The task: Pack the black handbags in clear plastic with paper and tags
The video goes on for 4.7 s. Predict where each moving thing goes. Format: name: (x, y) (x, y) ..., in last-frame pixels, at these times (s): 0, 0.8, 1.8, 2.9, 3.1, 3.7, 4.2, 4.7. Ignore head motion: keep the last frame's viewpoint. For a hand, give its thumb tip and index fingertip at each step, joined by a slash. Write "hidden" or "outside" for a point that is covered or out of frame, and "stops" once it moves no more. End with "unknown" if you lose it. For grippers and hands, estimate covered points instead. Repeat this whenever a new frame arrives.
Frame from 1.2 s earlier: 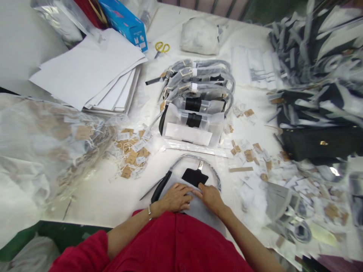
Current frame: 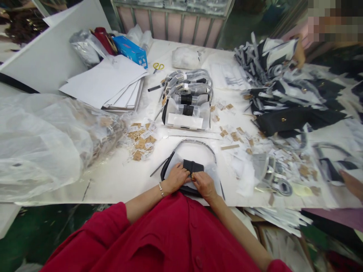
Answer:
black handbag with tissue liner: (190, 174) (190, 174) (189, 173) (189, 173) (190, 173) (192, 165) (192, 155) (192, 155)
left hand: (192, 180)/(188, 176) (185, 192)/(185, 187) (179, 188)/(190, 185) (185, 192)/(190, 188) (184, 192)/(190, 187) (180, 174)/(192, 170) (176, 166)/(181, 158) (176, 145)/(172, 148)

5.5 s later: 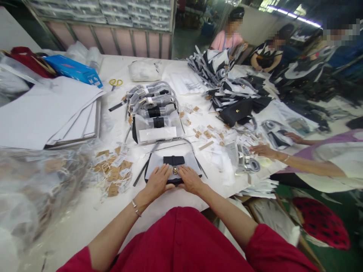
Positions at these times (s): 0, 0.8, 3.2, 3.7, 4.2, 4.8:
long narrow white foam strip: hidden hidden hidden hidden (227, 211) (172, 186)
left hand: (169, 180)/(173, 168) (167, 186)/(172, 179) unknown

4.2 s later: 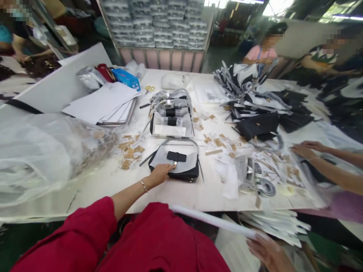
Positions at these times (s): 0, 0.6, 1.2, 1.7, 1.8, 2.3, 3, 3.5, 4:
long narrow white foam strip: (218, 221) (171, 178) (175, 181) (168, 175) (171, 177) (172, 178) (173, 178) (170, 177) (168, 175)
right hand: (259, 237)/(255, 233) (193, 180)/(195, 180) (197, 180)/(198, 181) (173, 175)/(172, 172) (177, 175)/(174, 171) (184, 177)/(179, 174) (182, 173)/(181, 174) (179, 170)/(181, 173) (179, 170)/(182, 175)

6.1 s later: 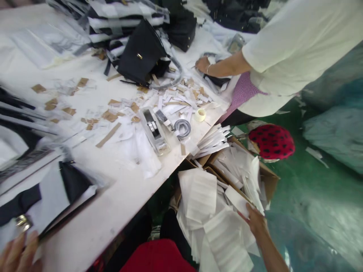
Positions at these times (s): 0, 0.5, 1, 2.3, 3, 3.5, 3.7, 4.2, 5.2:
black handbag with tissue liner: hidden (19, 222) (11, 229) (22, 220) (19, 224) (13, 227) (21, 222) (17, 224) outside
long narrow white foam strip: hidden (44, 244) (44, 244) (44, 244) (44, 244) (44, 244) (52, 238) (48, 238) (6, 260)
white rectangular pad: hidden (38, 208) (21, 239) (27, 233) (27, 237) (24, 237) (31, 231) (26, 233) outside

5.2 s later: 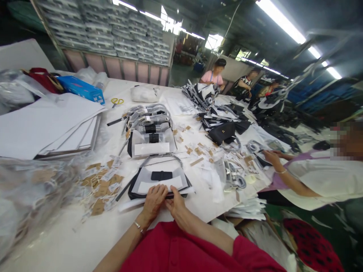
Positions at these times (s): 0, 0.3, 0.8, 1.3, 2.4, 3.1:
black handbag with tissue liner: (161, 182) (156, 179) (160, 172) (154, 171) stops
long narrow white foam strip: (156, 199) (155, 192) (155, 177) (152, 175) (151, 175) (149, 173)
white rectangular pad: (161, 185) (155, 180) hidden hidden hidden hidden
left hand: (162, 193)/(167, 188) (155, 189)/(162, 180) (150, 181)/(147, 173) (146, 182)/(141, 175) stops

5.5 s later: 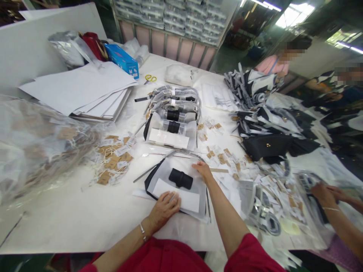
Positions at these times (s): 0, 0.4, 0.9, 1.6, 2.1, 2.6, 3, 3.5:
clear plastic wrapping band: (190, 161) (189, 175) (187, 189) (186, 202) (183, 213) (185, 210) (182, 213) (182, 212)
right hand: (192, 164)/(197, 167) (188, 187)/(187, 187) (187, 222)/(180, 216) (182, 230)/(180, 235) (175, 245)/(174, 252) (186, 208)/(184, 209) (183, 230)/(178, 225) (178, 247)/(173, 240)

